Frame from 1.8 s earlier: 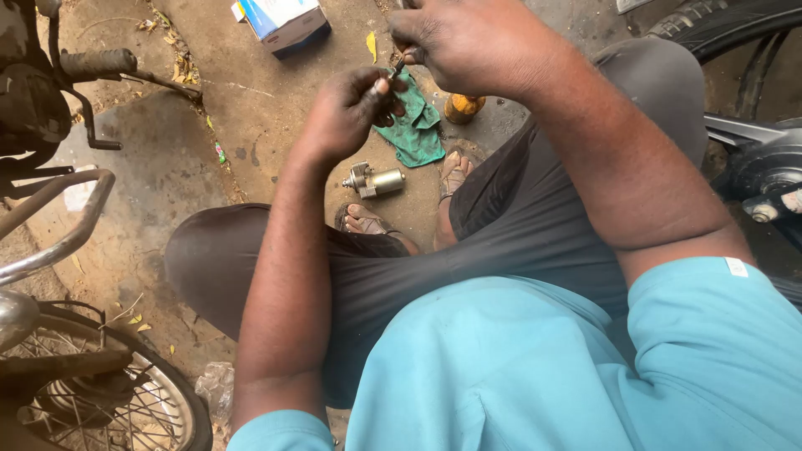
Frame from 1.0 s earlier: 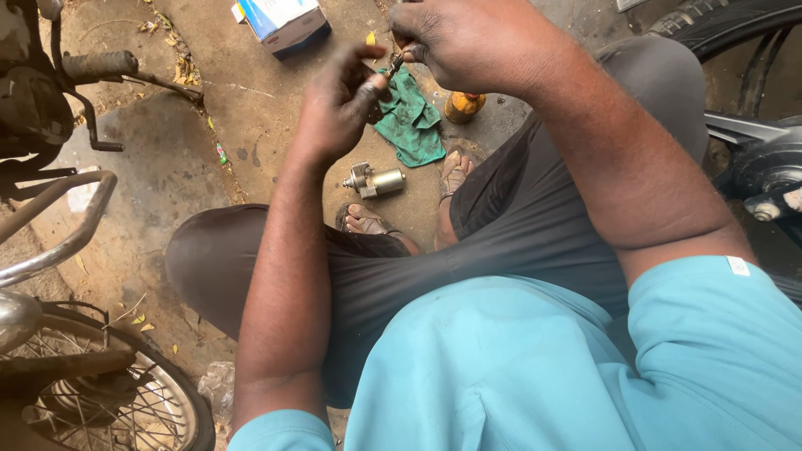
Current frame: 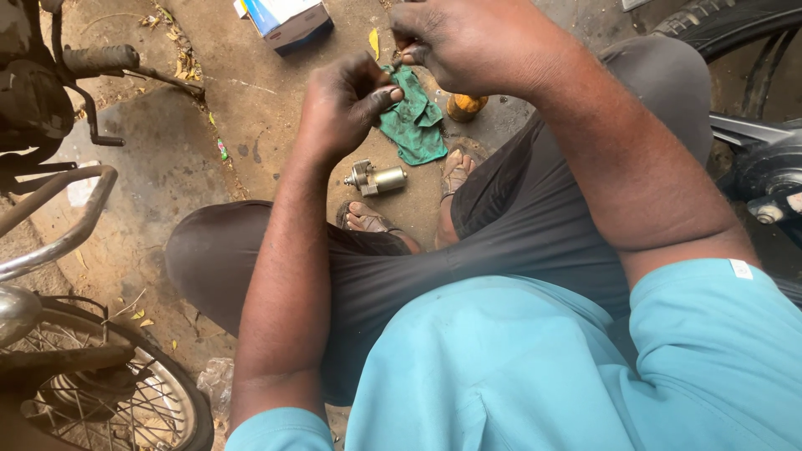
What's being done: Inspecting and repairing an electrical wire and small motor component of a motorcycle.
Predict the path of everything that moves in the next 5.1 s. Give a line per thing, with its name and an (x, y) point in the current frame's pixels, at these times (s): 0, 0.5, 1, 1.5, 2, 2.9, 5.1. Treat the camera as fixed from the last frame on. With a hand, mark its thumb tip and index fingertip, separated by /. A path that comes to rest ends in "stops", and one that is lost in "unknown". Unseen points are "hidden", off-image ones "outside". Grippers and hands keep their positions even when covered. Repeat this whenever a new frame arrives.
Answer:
left hand: (398, 89)/(386, 89) (388, 78)/(387, 72) (389, 81)/(373, 83) (398, 89)/(388, 88) (394, 86)/(388, 81) (390, 83)/(401, 81) (304, 37)/(322, 63)
right hand: (409, 59)/(407, 38) (409, 48)/(413, 38) (396, 51)/(412, 45) (388, 56)/(408, 46) stops

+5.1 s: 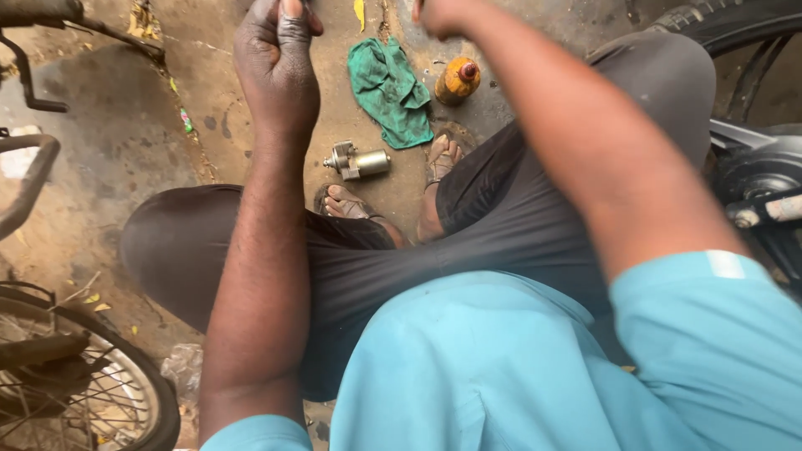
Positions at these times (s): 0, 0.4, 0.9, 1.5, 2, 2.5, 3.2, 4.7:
black cable with metal end: hidden (237, 142) outside (398, 296) (351, 276) (336, 262) outside hidden
green cloth rag: (390, 90) (390, 90) (394, 114) (219, 14) outside (177, 108) outside (325, 40)
left hand: outside/(315, 28) outside outside outside (124, 82)/outside outside (421, 68)/(406, 42) (359, 75)/(364, 49)

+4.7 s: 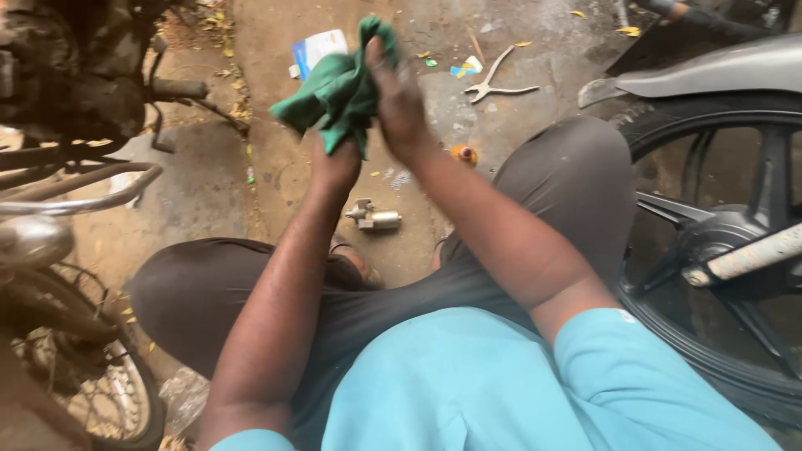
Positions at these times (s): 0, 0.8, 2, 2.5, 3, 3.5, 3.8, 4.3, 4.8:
black cable with metal end: hidden (235, 123) hidden hidden (333, 79) (260, 152) (261, 146) (335, 65) (349, 66)
green cloth rag: (336, 90) (288, 157) (355, 37) (325, 102) (400, 37) (372, 77) (372, 80) (398, 38) (384, 69)
left hand: (359, 121)/(366, 106) (181, 74)/(192, 79) (250, 100)/(251, 88) (366, 141)/(356, 131) (329, 128)/(340, 117) (336, 87)/(336, 90) (331, 77)/(333, 77) (334, 65)/(334, 76) (341, 82)/(350, 88)
right hand: (380, 44)/(370, 34) (271, 170)/(274, 135) (371, 3)/(376, 8) (336, 113)/(314, 93) (406, 45)/(400, 38) (360, 63)/(348, 49) (365, 60)/(355, 49) (379, 12)/(382, 15) (358, 34)/(364, 25)

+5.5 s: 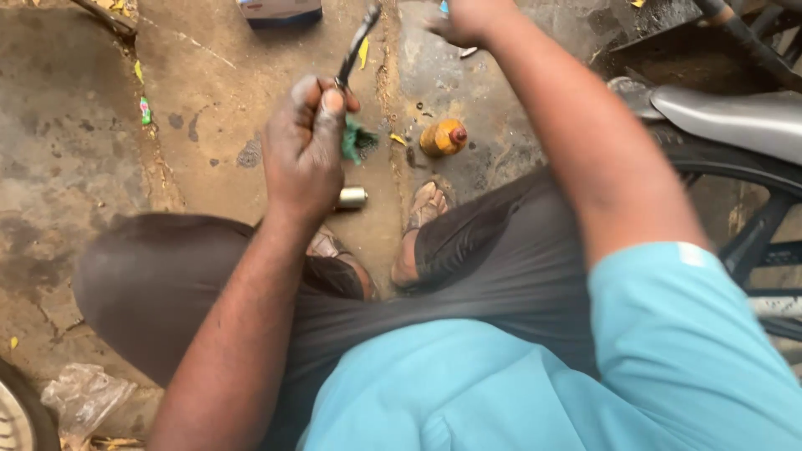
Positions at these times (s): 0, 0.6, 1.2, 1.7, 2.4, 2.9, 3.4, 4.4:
black cable with metal end: (355, 48) (331, 27) outside outside outside (354, 38) (358, 75) (368, 118)
metal pliers: (467, 51) (481, 29) outside (382, 11) (369, 46) (376, 65) (381, 88) (390, 102)
left hand: (335, 92)/(345, 106) (310, 64)/(317, 74) (283, 38)/(297, 57) (226, 14)/(267, 32) (277, 41)/(297, 77) (313, 81)/(320, 117) (313, 104)/(322, 142) (364, 146)/(361, 101)
right hand: (425, 25)/(445, 13) (482, 45)/(485, 31) outside (415, 88)/(402, 91) (403, 95)/(383, 56) (410, 85)/(376, 68) (419, 88)/(399, 85) (416, 108)/(382, 102)

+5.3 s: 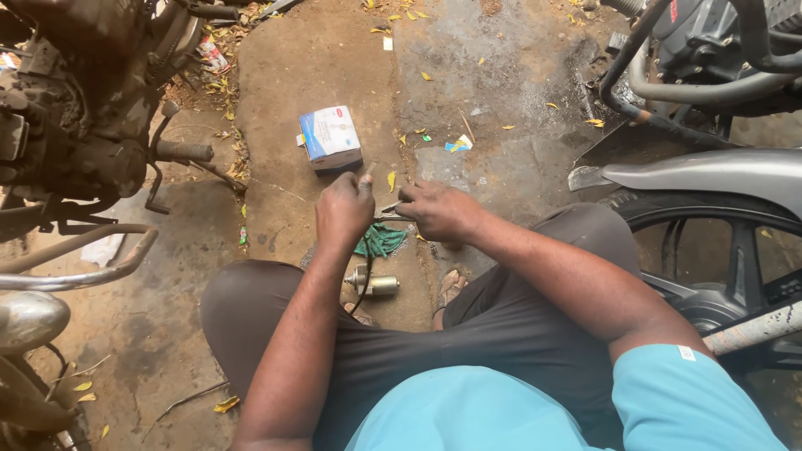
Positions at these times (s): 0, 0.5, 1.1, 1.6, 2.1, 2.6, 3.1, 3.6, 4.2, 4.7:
black cable with metal end: (367, 269) (344, 270) (194, 405) (356, 274) (344, 256) (344, 254) (347, 166) (359, 181) (337, 173) (367, 156)
metal pliers: (396, 212) (388, 211) (392, 213) (392, 217) (385, 201) (381, 199) (393, 191) (396, 199) (431, 192) (459, 157)
left hand: (369, 177)/(360, 189) (376, 193)/(373, 199) (376, 187)/(367, 201) (369, 187)/(364, 197) (347, 176)/(352, 180) (356, 171)/(352, 160) (368, 166)/(348, 164) (376, 170)/(357, 171) (328, 157)/(335, 146) (367, 149)/(368, 137)
right hand: (421, 221)/(403, 215) (420, 219)/(406, 215) (419, 222)/(402, 216) (417, 223)/(402, 218) (417, 213)/(399, 202) (418, 205)/(403, 205) (427, 206)/(406, 197) (420, 211)/(403, 198) (456, 202)/(449, 204) (459, 186)/(455, 179)

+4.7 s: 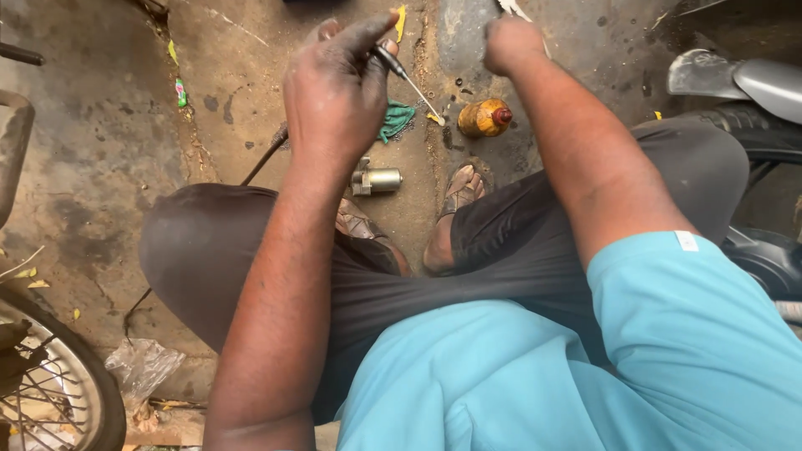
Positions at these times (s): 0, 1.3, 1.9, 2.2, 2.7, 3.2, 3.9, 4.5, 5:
black cable with metal end: (386, 59) (360, 15) (365, 26) (365, 30) (357, 55) (358, 54) (405, 81) (404, 78) (408, 87)
metal pliers: (511, 9) (522, 24) stops
small metal nut: (459, 81) hidden hidden hidden (462, 55) (435, 67) (433, 99) (429, 93) (424, 95)
left hand: (386, 46)/(389, 19) outside/(341, 30) (358, 20)/(362, 28) (351, 22)/(349, 38) (344, 52)/(341, 66) (338, 50)/(343, 63) (398, 78)/(392, 85) (393, 76)/(390, 87) (404, 85)/(391, 93)
right hand: (497, 53)/(493, 38) (459, 74)/(454, 71) outside outside (455, 63)/(462, 22) (441, 83)/(440, 29) (420, 121)/(428, 83) (420, 109)/(429, 79) (419, 98)/(426, 91)

